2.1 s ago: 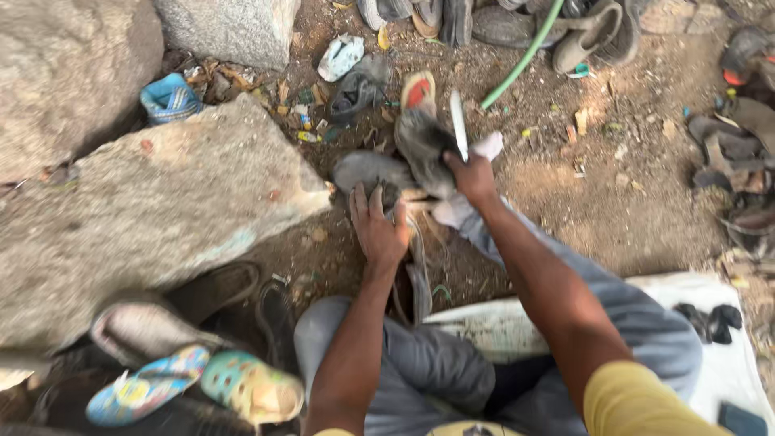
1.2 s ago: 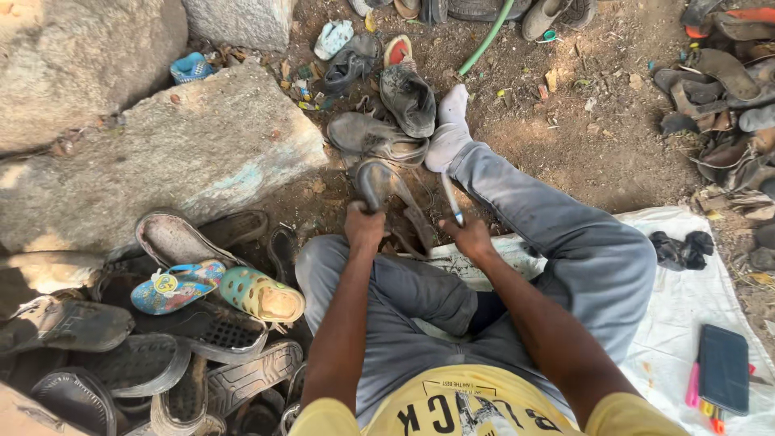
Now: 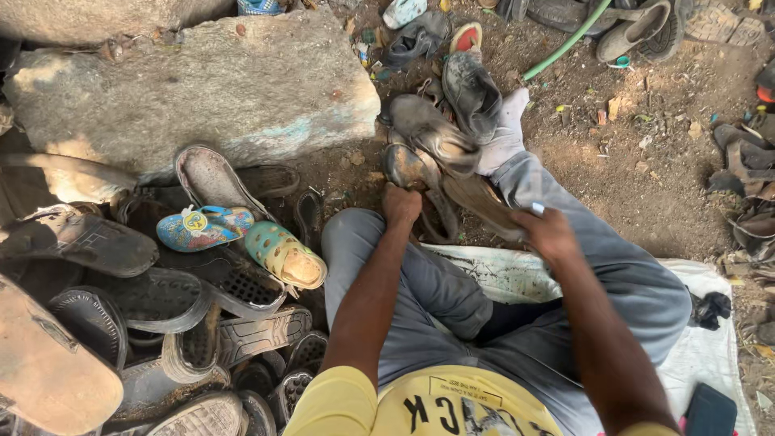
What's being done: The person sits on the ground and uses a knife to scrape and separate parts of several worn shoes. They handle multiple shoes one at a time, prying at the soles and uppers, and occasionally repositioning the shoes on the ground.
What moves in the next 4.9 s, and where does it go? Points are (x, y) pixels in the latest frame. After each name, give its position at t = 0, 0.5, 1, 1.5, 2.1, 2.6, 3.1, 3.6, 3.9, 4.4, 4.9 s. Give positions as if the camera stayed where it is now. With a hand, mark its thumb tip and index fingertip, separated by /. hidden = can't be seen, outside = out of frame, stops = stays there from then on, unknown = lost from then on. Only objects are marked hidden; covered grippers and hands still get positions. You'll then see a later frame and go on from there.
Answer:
knife with blue and white handle: (535, 206) (358, 228) (552, 224) (577, 237) (611, 245) (614, 243) (593, 239) (540, 229) (513, 193) (520, 211) (498, 159)
brown sole with grid pattern: (482, 203) (260, 187) (188, 232) stops
worn dark leather shoe with black sole: (438, 216) (438, 216) (453, 219) (464, 218) (512, 249) (522, 249) (508, 195) (498, 182) (501, 177) (501, 178) (493, 175)
flat dusty dark gray sole: (408, 167) (420, 170) (430, 180) stops
left hand: (413, 194)/(397, 191) (432, 206)/(415, 195) (442, 236)/(428, 216) (465, 230)/(459, 228) (497, 226)/(493, 232) (491, 239)/(488, 232) (495, 215)/(493, 212) (492, 198)/(492, 195) (492, 205)/(500, 192) (499, 201)/(499, 194) (497, 214)/(502, 201)
right hand: (511, 218)/(510, 220) (349, 244)/(345, 243) (516, 239)/(511, 232) (548, 254)/(544, 249) (577, 263)/(574, 255) (584, 258)/(582, 251) (566, 264)/(564, 265) (548, 248)/(551, 242) (529, 215)/(526, 211) (530, 233)/(532, 225) (498, 179)/(507, 181)

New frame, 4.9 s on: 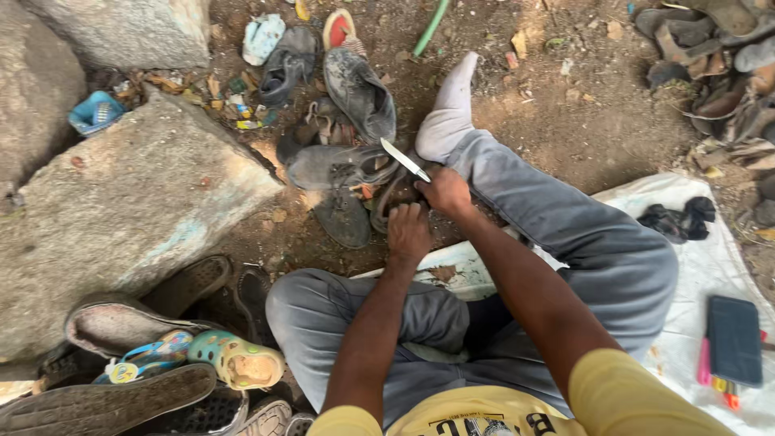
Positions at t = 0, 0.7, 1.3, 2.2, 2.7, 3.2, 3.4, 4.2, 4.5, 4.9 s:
knife with blue and white handle: (408, 162) (454, 132) (116, 131) (435, 198) (438, 211) (434, 219) (424, 207) (425, 212) (424, 231) (414, 257)
left hand: (427, 224)/(425, 210) (425, 220)/(422, 216) (423, 217)/(421, 217) (420, 201)/(413, 199) (423, 201)/(419, 200) (422, 200)/(420, 198) (423, 200)/(419, 199) (416, 198)/(410, 196) (415, 197)/(411, 194) (404, 193)/(404, 194)
right hand: (417, 183)/(428, 178) (440, 120)/(433, 123) (111, 167)/(119, 153) (449, 217)/(451, 206) (450, 227)/(452, 220) (445, 236)/(447, 227) (434, 227)/(438, 224) (429, 228)/(433, 217) (430, 242)/(433, 236) (424, 279)/(427, 259)

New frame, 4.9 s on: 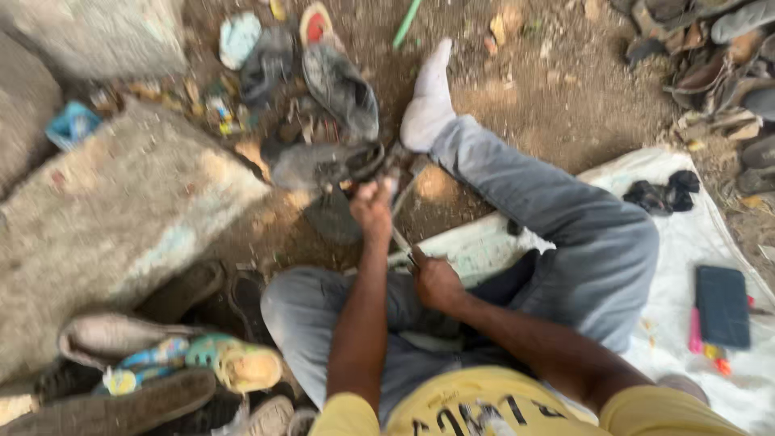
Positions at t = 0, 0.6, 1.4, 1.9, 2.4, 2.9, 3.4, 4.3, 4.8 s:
knife with blue and white handle: (402, 245) (423, 229) (428, 237) (415, 243) (422, 258) (452, 203) (447, 187) (421, 203) (429, 221)
worn dark leather shoe with black sole: (394, 182) (414, 186) (427, 182) (425, 178) (424, 201) (416, 183) (394, 184) (392, 170) (404, 173)
left hand: (388, 182)/(388, 183) (426, 212)/(418, 204) (433, 190)/(431, 186) (429, 178)/(426, 176) (406, 230)/(422, 230) (442, 195)/(442, 193) (434, 172)/(426, 166) (393, 162)/(395, 165) (412, 197)/(403, 189)
right hand: (413, 266)/(416, 245) (423, 236)/(424, 232) (424, 252)/(425, 242) (407, 241)/(407, 233) (422, 269)/(421, 261) (454, 213)/(457, 205) (453, 195)/(459, 203) (426, 228)/(431, 222) (438, 254)/(446, 242)

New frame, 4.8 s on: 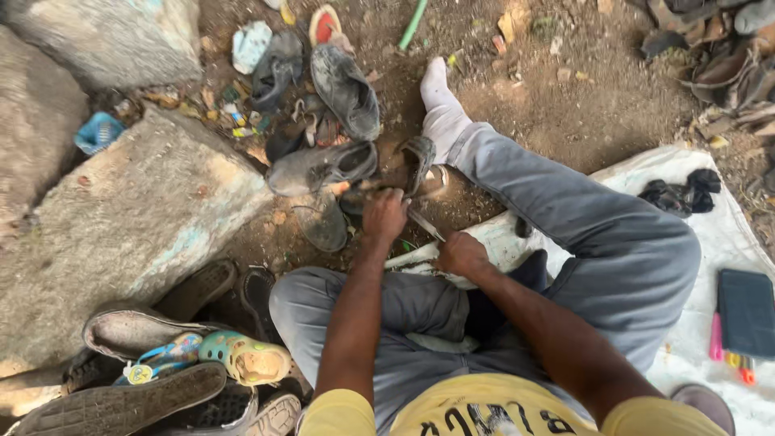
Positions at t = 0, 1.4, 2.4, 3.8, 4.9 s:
knife with blue and white handle: (426, 226) (413, 211) (411, 248) (421, 223) (419, 253)
worn dark leather shoe with black sole: (400, 179) (385, 177) (390, 192) (395, 182) (407, 199)
left hand: (408, 203)/(399, 195) (392, 185)/(389, 188) (384, 189)/(373, 186) (406, 205)/(405, 204) (386, 208)/(392, 203)
right hand: (437, 260)/(444, 247) (421, 247)/(427, 220) (424, 261)/(426, 250) (423, 237)/(428, 229) (415, 277)/(423, 264)

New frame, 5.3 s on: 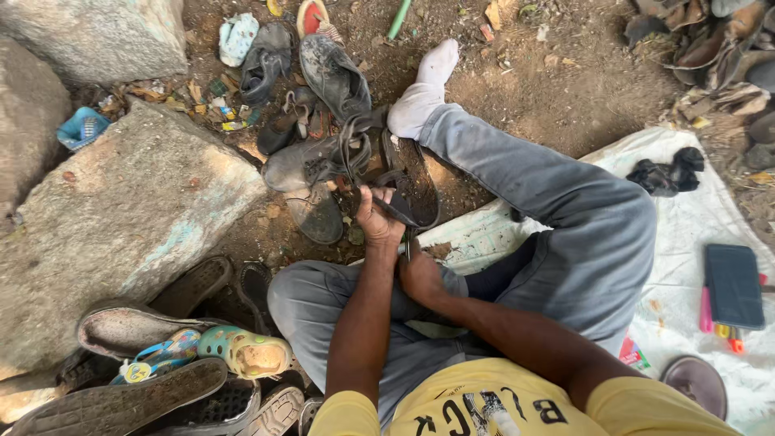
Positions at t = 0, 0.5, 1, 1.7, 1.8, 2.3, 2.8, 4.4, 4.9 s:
knife with blue and white handle: (408, 246) (414, 187) (398, 186) (404, 200) (397, 200) (392, 204) (432, 233) (446, 185) (427, 181)
worn dark leather shoe with black sole: (406, 179) (399, 182) (397, 178) (395, 178) (397, 183) (393, 180) (421, 191) (421, 191) (389, 192)
left hand: (366, 189)/(375, 194) (372, 196)/(359, 178) (388, 188)/(376, 192) (390, 195)/(368, 193) (388, 195)/(369, 193) (379, 198)/(367, 197) (360, 200)/(344, 195) (457, 99)/(453, 80) (374, 203)/(378, 213)
right hand: (403, 260)/(414, 242) (422, 207)/(426, 189) (407, 193)/(416, 199) (409, 202)/(409, 195) (405, 201)/(404, 194) (404, 213)/(403, 209) (450, 245)/(450, 234) (460, 204)/(465, 202) (442, 196)/(451, 194)

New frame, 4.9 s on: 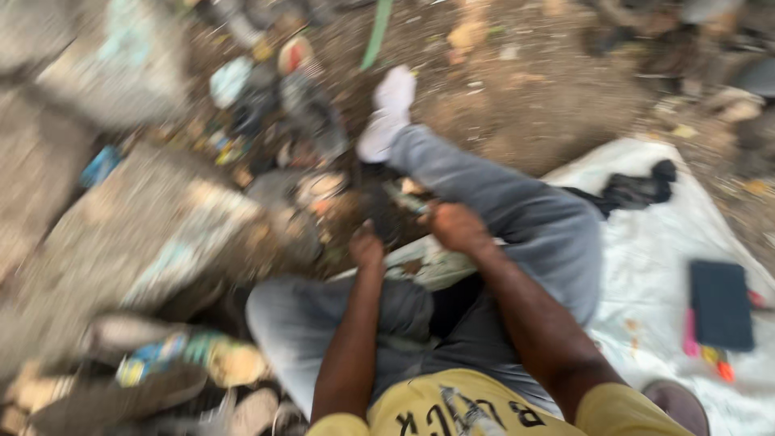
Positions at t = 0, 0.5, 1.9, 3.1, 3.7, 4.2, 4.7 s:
knife with blue and white handle: (409, 202) (411, 197) (403, 208) (375, 217) (374, 217) (379, 230) (393, 238)
worn dark leather shoe with black sole: (379, 212) outside hidden hidden hidden hidden hidden
gray-brown lace-up shoe: (297, 191) (297, 191) (368, 186) stops
left hand: (365, 223)/(371, 232) outside (364, 207)/(365, 205) (364, 217)/(367, 218) (362, 214)/(358, 209) (365, 212)/(360, 207) (379, 210)/(372, 205)
right hand: (423, 217)/(433, 214) (424, 218)/(430, 204) (419, 229)/(426, 213) (386, 227)/(385, 217) (389, 236)/(386, 218) (383, 242)/(385, 236) (392, 253)/(399, 251)

